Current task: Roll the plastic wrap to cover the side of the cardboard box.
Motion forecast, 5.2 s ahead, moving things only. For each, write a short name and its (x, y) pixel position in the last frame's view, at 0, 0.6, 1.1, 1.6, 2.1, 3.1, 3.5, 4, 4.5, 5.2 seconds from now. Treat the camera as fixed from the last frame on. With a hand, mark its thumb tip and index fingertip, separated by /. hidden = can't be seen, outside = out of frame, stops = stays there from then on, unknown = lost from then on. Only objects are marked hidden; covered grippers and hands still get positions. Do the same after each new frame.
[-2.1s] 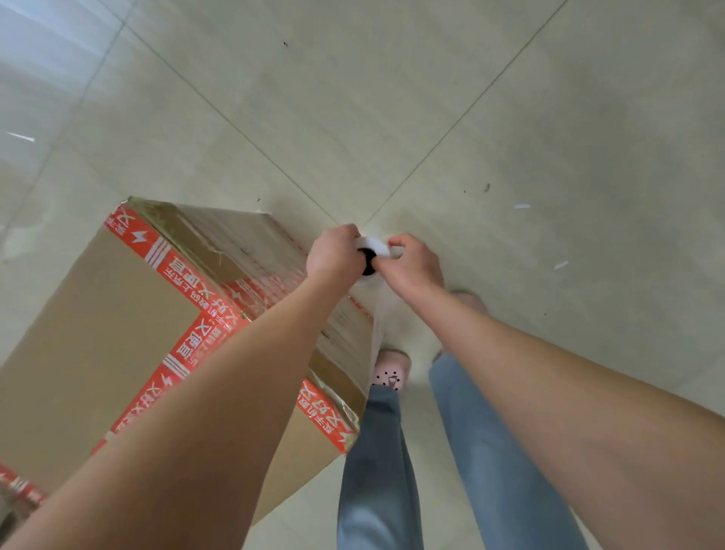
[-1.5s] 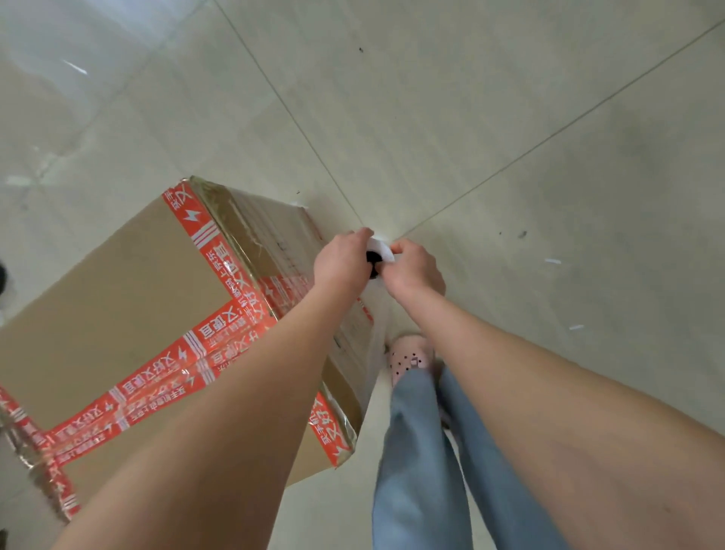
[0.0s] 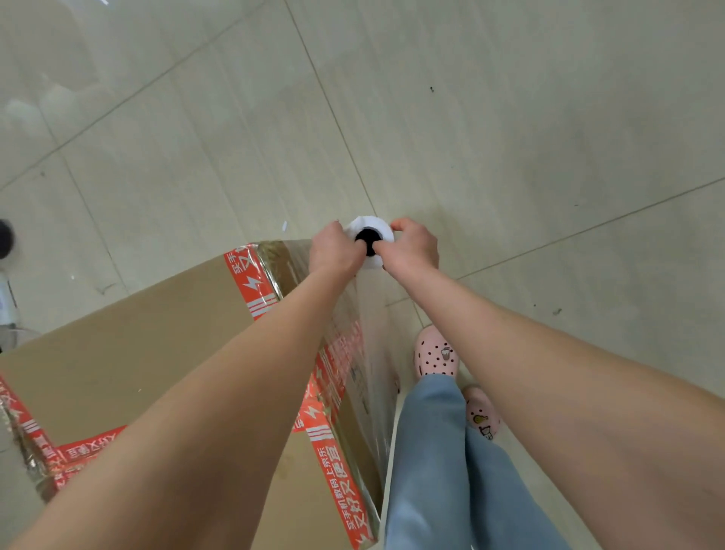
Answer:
roll of clear plastic wrap: (368, 242) (358, 214) (336, 195) (308, 178) (247, 173) (205, 164) (160, 166) (142, 197) (138, 212) (101, 232)
left hand: (357, 239)/(348, 242) (339, 208)/(335, 205) (321, 191)/(325, 173) (290, 183)/(293, 180) (237, 178)/(239, 184) (185, 163)/(192, 157) (155, 178)/(153, 180) (133, 211)/(142, 214) (124, 222)/(130, 218) (95, 243)/(96, 245)
right hand: (378, 243)/(384, 230) (354, 211)/(382, 197) (337, 198)/(347, 191) (308, 173)/(309, 169) (246, 164)/(258, 160) (197, 151)/(203, 142) (142, 139)/(177, 132) (130, 179)/(139, 180) (123, 198)/(135, 200) (90, 223)/(99, 228)

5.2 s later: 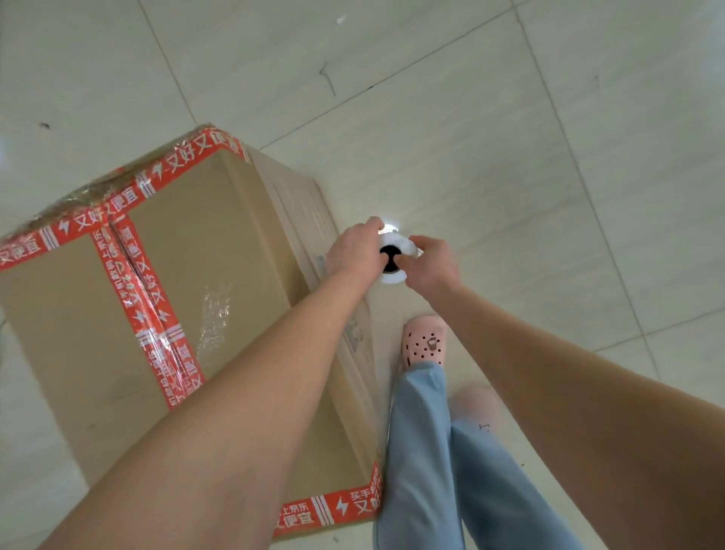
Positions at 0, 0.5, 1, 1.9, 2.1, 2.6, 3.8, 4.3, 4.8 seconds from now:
roll of clear plastic wrap: (392, 257) (388, 234) (380, 200) (349, 155) (329, 126) (310, 105) (221, 106) (200, 95) (162, 93)
left hand: (380, 249)/(378, 230) (368, 225)/(366, 221) (369, 187)/(376, 183) (330, 143)/(333, 139) (311, 128)/(305, 133) (291, 94)/(302, 96) (204, 111)/(204, 115) (188, 105)/(197, 104) (152, 96)/(153, 110)
right hand: (403, 258)/(397, 254) (391, 221)/(409, 216) (388, 196)/(389, 191) (349, 149)/(352, 138) (325, 123)/(352, 112) (318, 100)/(314, 99) (211, 102)/(242, 91) (183, 81)/(199, 75) (150, 74)/(162, 76)

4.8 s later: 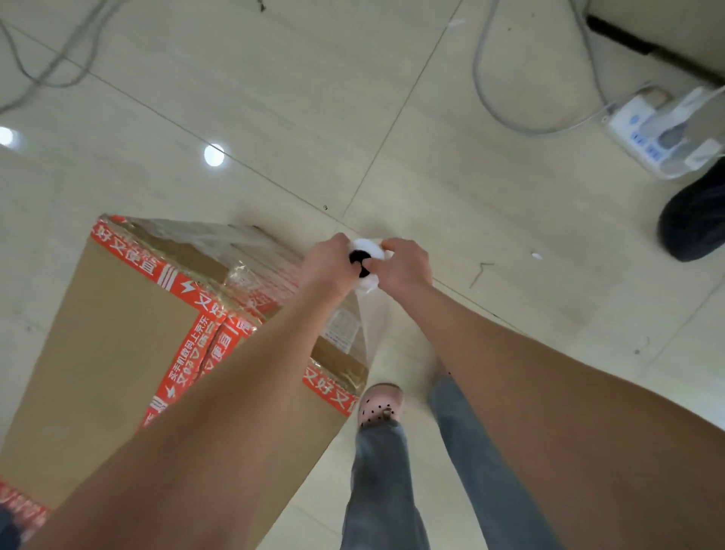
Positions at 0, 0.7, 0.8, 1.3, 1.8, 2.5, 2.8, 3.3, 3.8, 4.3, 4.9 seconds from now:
roll of clear plastic wrap: (362, 262) (340, 233) (335, 224) (329, 220) (288, 189) (256, 173) (245, 183) (242, 174) (191, 159) (170, 158) (138, 166)
left hand: (353, 255)/(344, 248) (327, 230)/(319, 237) (324, 224)/(318, 237) (311, 207)/(319, 207) (278, 192)/(271, 209) (242, 180)/(243, 182) (234, 187)/(227, 194) (224, 169)/(229, 168) (184, 167)/(178, 179) (154, 160)/(160, 161) (129, 168)/(127, 152)
right hand: (370, 257)/(377, 249) (335, 224)/(367, 214) (331, 221)/(356, 208) (331, 218)/(340, 208) (287, 159)/(316, 168) (246, 163)/(270, 143) (240, 177)/(256, 169) (235, 170)/(246, 166) (191, 159)/(200, 146) (157, 144)/(175, 138) (134, 162)/(133, 149)

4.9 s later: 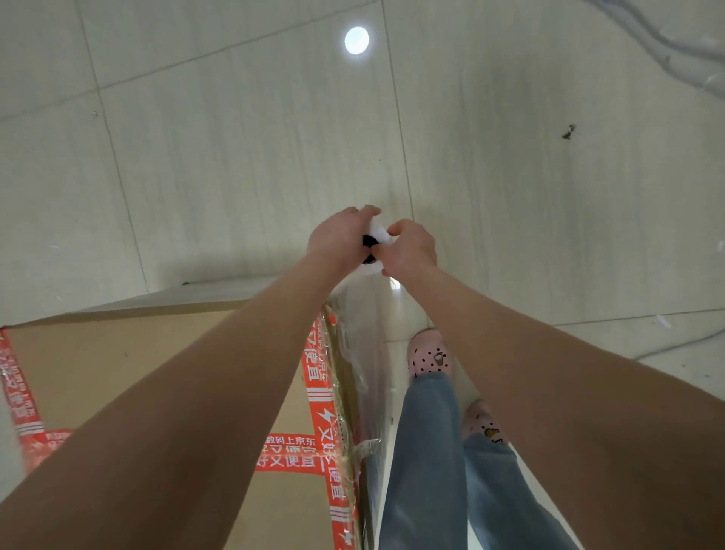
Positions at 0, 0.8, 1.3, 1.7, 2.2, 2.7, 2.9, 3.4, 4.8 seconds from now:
roll of clear plastic wrap: (373, 246) (331, 214) (330, 213) (309, 203) (310, 205) (302, 202) (284, 198) (262, 197) (194, 176)
left hand: (365, 241)/(373, 211) (320, 214)/(313, 217) (312, 200)/(311, 187) (295, 198)/(285, 196) (298, 201)/(287, 198) (286, 190)/(291, 173) (267, 189)/(267, 188) (252, 197)/(255, 179) (190, 182)/(189, 197)
right hand: (374, 243)/(385, 235) (327, 211)/(355, 201) (336, 207)/(339, 194) (310, 198)/(316, 182) (309, 198)/(318, 176) (296, 195)/(304, 173) (273, 187)/(293, 173) (248, 188)/(264, 178) (188, 165)/(196, 151)

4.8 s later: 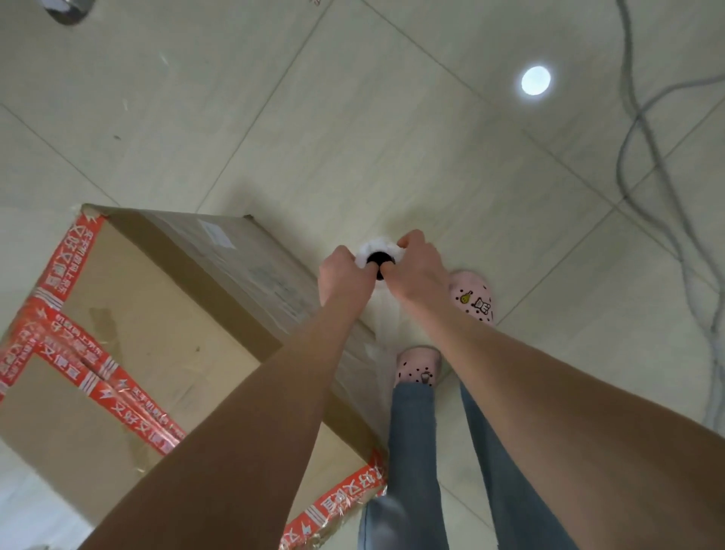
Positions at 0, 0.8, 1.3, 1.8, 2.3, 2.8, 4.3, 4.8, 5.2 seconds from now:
roll of clear plastic wrap: (379, 263) (322, 228) (322, 219) (280, 190) (262, 185) (241, 174) (149, 149) (156, 156) (124, 149)
left hand: (372, 262)/(358, 267) (311, 227)/(296, 228) (308, 216)/(304, 200) (274, 199)/(266, 209) (242, 183)/(245, 180) (225, 172)/(225, 155) (146, 159)/(137, 167) (142, 163)/(143, 154) (106, 157)/(122, 156)
right hand: (386, 259)/(400, 245) (328, 217)/(331, 204) (321, 211)/(322, 205) (285, 180)/(293, 167) (262, 171)/(265, 163) (243, 162)/(242, 158) (145, 135)/(157, 124) (153, 142)/(155, 148) (109, 133)/(134, 119)

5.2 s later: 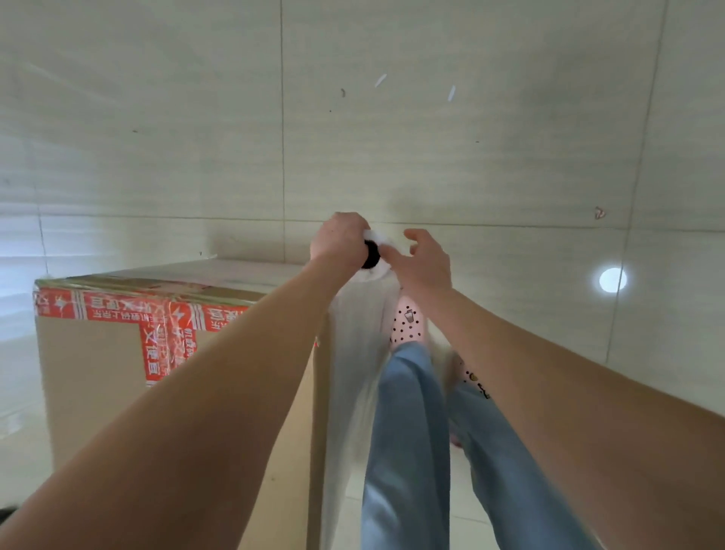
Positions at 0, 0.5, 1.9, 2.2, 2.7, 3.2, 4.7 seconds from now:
roll of clear plastic wrap: (372, 253) (353, 228) (343, 190) (320, 177) (307, 161) (252, 149) (198, 148)
left hand: (352, 244)/(361, 244) (334, 222)/(337, 223) (328, 182)/(325, 165) (306, 176)/(295, 178) (288, 155)/(289, 141) (245, 156)/(237, 165) (178, 149)/(177, 143)
right hand: (379, 246)/(402, 231) (352, 229)/(364, 217) (353, 181)/(351, 171) (325, 170)/(341, 155) (308, 153)/(317, 141) (256, 138)/(262, 127) (196, 139)/(194, 136)

